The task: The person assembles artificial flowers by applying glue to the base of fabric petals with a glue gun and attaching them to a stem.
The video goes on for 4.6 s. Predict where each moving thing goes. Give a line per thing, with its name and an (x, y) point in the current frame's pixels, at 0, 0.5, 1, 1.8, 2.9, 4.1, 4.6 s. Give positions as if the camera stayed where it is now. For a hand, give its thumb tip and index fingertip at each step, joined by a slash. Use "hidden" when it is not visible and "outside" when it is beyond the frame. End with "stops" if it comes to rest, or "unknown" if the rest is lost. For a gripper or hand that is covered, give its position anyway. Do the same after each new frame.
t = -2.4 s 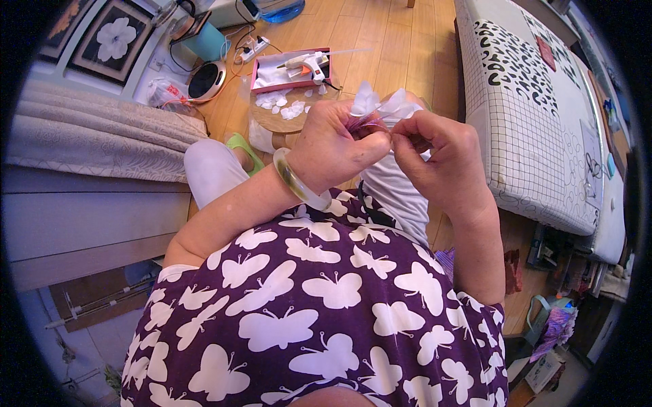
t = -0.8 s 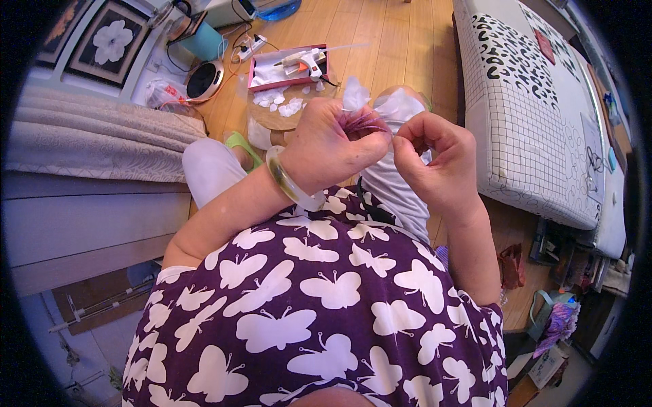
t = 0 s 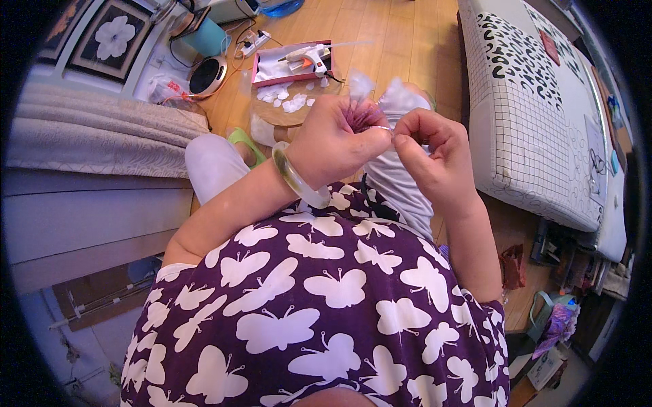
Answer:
bunch of purple wire stems with white petals: (361, 112) (356, 113) (374, 119) (356, 116) (351, 101) (368, 117) (353, 112)
left hand: (385, 135)/(381, 139) (387, 139)/(383, 143) (390, 140)/(391, 140) (388, 147)/(382, 147) (391, 121)/(391, 124) (391, 137)/(393, 119) (389, 130)/(389, 119)
right hand: (398, 140)/(401, 145) (401, 141)/(402, 147) (404, 142)/(410, 149) (400, 142)/(403, 149) (415, 128)/(418, 127) (408, 132)/(415, 133) (428, 116)/(431, 120)

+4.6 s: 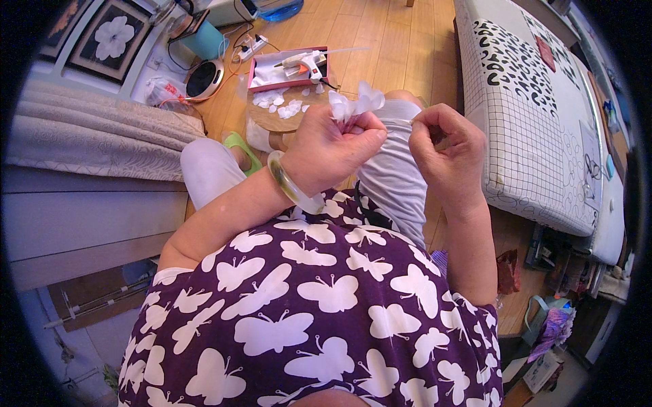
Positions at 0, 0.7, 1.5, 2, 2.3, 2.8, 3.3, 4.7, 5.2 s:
bunch of purple wire stems with white petals: (346, 120) (307, 105) (320, 118) (341, 128) (364, 124) (367, 138) (382, 113) (398, 126) (414, 118)
left hand: (381, 138)/(381, 127) (348, 104)/(345, 107) (311, 87)/(315, 88) (306, 93)/(311, 99) (310, 95)/(318, 100) (319, 96)/(324, 106) (324, 102)/(329, 107) (328, 128)/(329, 128) (331, 111)/(332, 115)
right hand: (420, 124)/(424, 128) (418, 118)/(408, 103) (328, 136)/(323, 119) (335, 139)/(341, 132) (346, 130)/(343, 128) (348, 134)/(344, 111) (356, 104)/(348, 114) (354, 121)/(362, 126) (371, 116)/(375, 121)

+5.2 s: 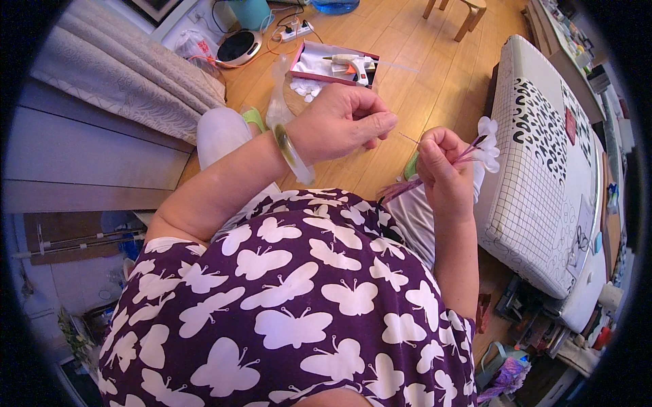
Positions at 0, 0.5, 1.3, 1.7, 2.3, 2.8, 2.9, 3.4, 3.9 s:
bunch of purple wire stems with white petals: (461, 157) (445, 152) (424, 143) (397, 125) (391, 77) (390, 76) (389, 75) (383, 74) (379, 73)
left hand: (393, 125)/(390, 128) (400, 131)/(392, 137) (370, 104)/(367, 109) (364, 107)/(361, 109) (321, 84)/(321, 87) (320, 102)/(317, 100) (326, 104)/(324, 100) (330, 112)/(326, 109) (330, 111)/(326, 107)
right hand: (425, 142)/(425, 147) (419, 132)/(404, 128) (386, 123)/(388, 123) (367, 108)/(371, 114) (367, 61)/(369, 62) (371, 63)/(372, 67) (369, 62)/(370, 66) (364, 62)/(364, 65) (360, 63)/(361, 66)

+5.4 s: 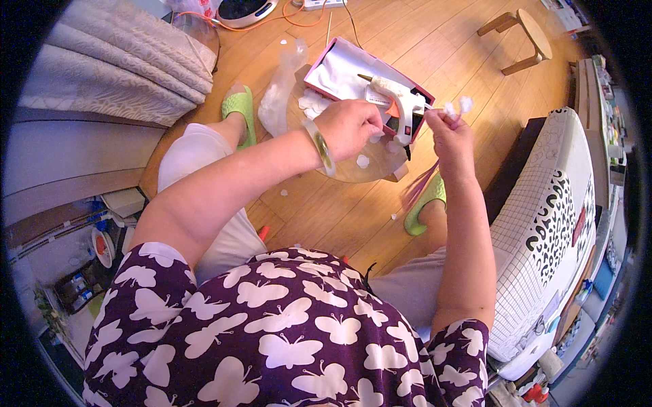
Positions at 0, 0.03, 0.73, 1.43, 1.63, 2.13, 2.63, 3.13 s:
bunch of purple wire stems with white petals: (448, 132) (446, 132) (429, 128) stops
white fabric petal: (376, 136) (376, 138) (399, 154) (401, 154) (402, 154) (401, 154) (402, 154) (394, 145)
left hand: (375, 130)/(374, 128) (376, 131)/(374, 129) (396, 147)/(394, 144) (397, 145)/(395, 142) (399, 146)/(397, 142) (399, 146)/(397, 145) (401, 147)/(397, 142) (387, 128)/(384, 125)
right hand: (429, 109)/(427, 113) (425, 110)/(424, 112) (409, 113)/(408, 116) stops

